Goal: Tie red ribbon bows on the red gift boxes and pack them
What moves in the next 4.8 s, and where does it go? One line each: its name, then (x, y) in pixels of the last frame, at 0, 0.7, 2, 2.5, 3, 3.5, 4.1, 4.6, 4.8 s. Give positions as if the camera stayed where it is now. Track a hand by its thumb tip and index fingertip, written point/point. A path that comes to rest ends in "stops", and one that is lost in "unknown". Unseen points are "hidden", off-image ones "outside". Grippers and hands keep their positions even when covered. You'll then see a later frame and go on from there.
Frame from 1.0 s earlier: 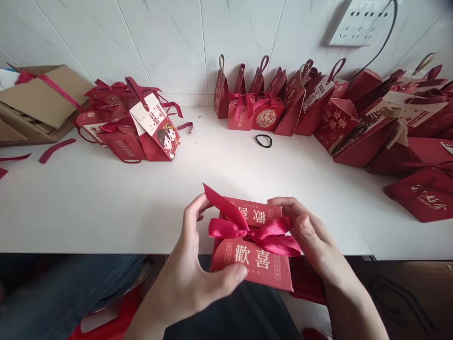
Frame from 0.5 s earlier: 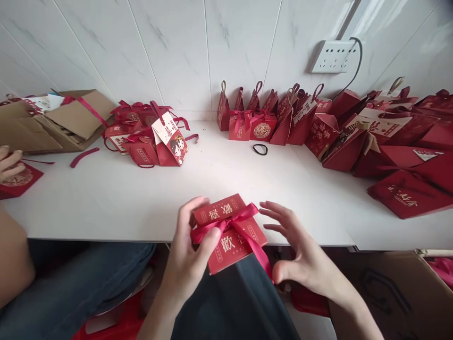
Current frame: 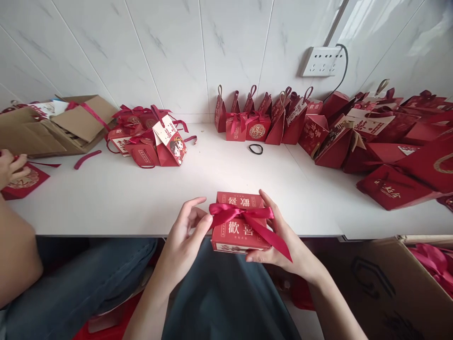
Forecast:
red gift box with ribbon bow: (241, 223) (245, 218) (247, 221) (246, 220) (248, 218) (249, 222) stops
left hand: (208, 211)/(207, 200) (217, 249)/(226, 255) (249, 201)/(246, 201) (231, 197)/(227, 203) (227, 189)/(227, 194) (230, 189)/(221, 206) (229, 200)/(216, 218) (229, 201)/(217, 219) (230, 200)/(227, 215)
right hand: (247, 259)/(261, 190) (264, 259)/(270, 190) (280, 271)/(281, 294) (206, 301)/(191, 288) (233, 255)/(223, 256) (417, 317)/(359, 329) (275, 199)/(279, 220) (279, 201)/(280, 220) (296, 229)/(274, 201)

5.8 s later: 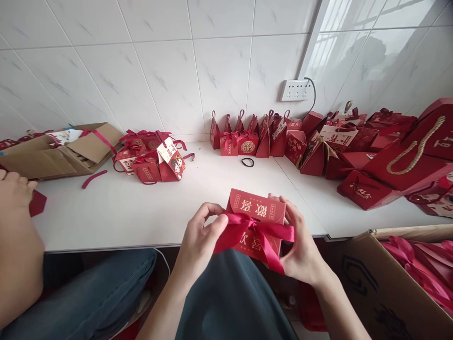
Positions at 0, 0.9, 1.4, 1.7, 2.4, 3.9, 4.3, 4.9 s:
red gift box with ribbon bow: (255, 225) (273, 236) (270, 232) (297, 215) (336, 216) outside outside outside
left hand: (225, 211)/(224, 220) (283, 284)/(285, 300) (224, 217)/(223, 224) (238, 203)/(236, 206) (255, 210)/(254, 212) (280, 222)/(279, 221) (280, 222)/(278, 221) (282, 220)/(281, 215)
right hand: (258, 248)/(282, 197) (270, 259)/(320, 211) (272, 259)/(309, 206) (294, 239)/(333, 195) (372, 218)/(325, 209) outside outside outside

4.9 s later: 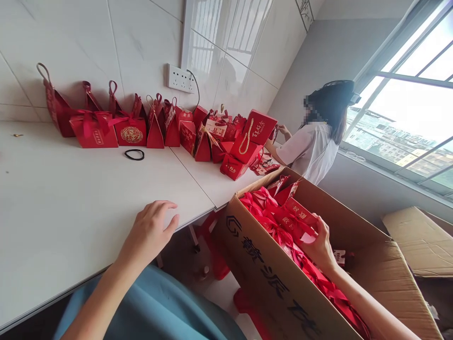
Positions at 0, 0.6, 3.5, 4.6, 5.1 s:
red gift box with ribbon bow: (297, 222) (282, 229) hidden hidden hidden
red gift box with ribbon and cord handles: hidden hidden (50, 159) (83, 162) (80, 161)
left hand: (176, 216)/(176, 210) (176, 218)/(176, 218) (47, 187)/(15, 144) (53, 164)/(65, 162) (66, 164)/(68, 175)
right hand: (294, 236)/(316, 213) (287, 239)/(288, 216) (139, 151)/(137, 147) (112, 159)/(124, 166) (111, 153)/(122, 165)

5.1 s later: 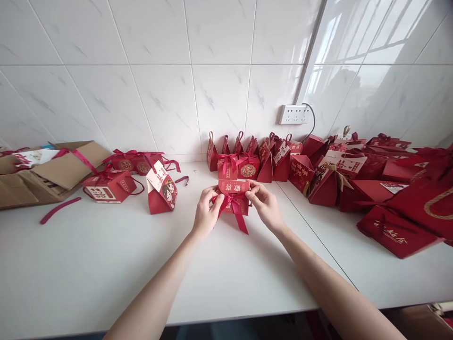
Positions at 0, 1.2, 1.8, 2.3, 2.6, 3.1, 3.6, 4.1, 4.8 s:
red gift box with ribbon and cord handles: (233, 198) (234, 197) (233, 198) (233, 200) (232, 201) (232, 211) (233, 213) (231, 214) (228, 214)
left hand: (221, 195)/(219, 202) (231, 204)/(227, 198) (220, 200)/(218, 209) (215, 192)/(215, 201) (215, 193)/(215, 202) (176, 188)/(177, 196) (179, 186)/(172, 186) (223, 198)/(222, 193) (209, 196)/(205, 203)
right hand: (247, 191)/(251, 201) (247, 191)/(252, 199) (242, 200)/(250, 194) (243, 197)/(260, 210) (237, 208)/(254, 222) (298, 178)/(303, 191) (286, 175)/(279, 185) (244, 196)/(243, 195) (260, 167)/(251, 162)

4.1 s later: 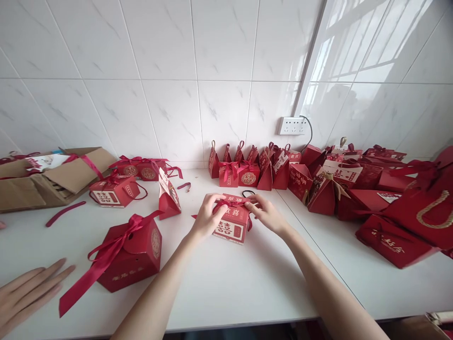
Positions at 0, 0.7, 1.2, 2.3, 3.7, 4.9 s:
left hand: (225, 203)/(224, 198) (212, 201)/(208, 208) (231, 152)/(237, 153) (224, 159)/(223, 165) (229, 209)/(226, 205) (221, 210)/(223, 209)
right hand: (245, 202)/(244, 201) (261, 174)/(252, 170) (246, 155)/(236, 142) (243, 197)/(246, 206) (243, 207)/(245, 204) (239, 207)/(241, 207)

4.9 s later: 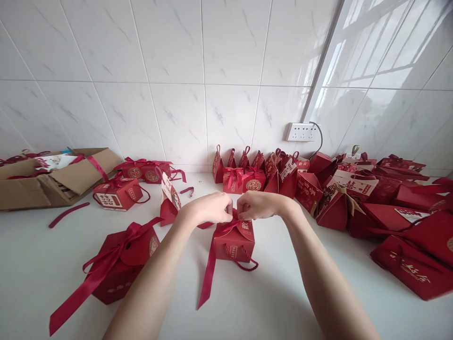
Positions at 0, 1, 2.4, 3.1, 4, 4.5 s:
red gift box with ribbon and cord handles: (234, 239) (234, 239) (228, 232) (230, 261) (253, 263) (246, 253)
left hand: (225, 221)/(227, 221) (228, 222)/(227, 220) (207, 148)/(214, 165) (230, 160)/(234, 165) (184, 127)/(187, 143) (231, 154)/(234, 167)
right hand: (244, 219)/(245, 219) (242, 223)/(242, 218) (228, 209)/(238, 211) (254, 161)/(254, 165) (323, 127)/(319, 139) (250, 158)/(251, 166)

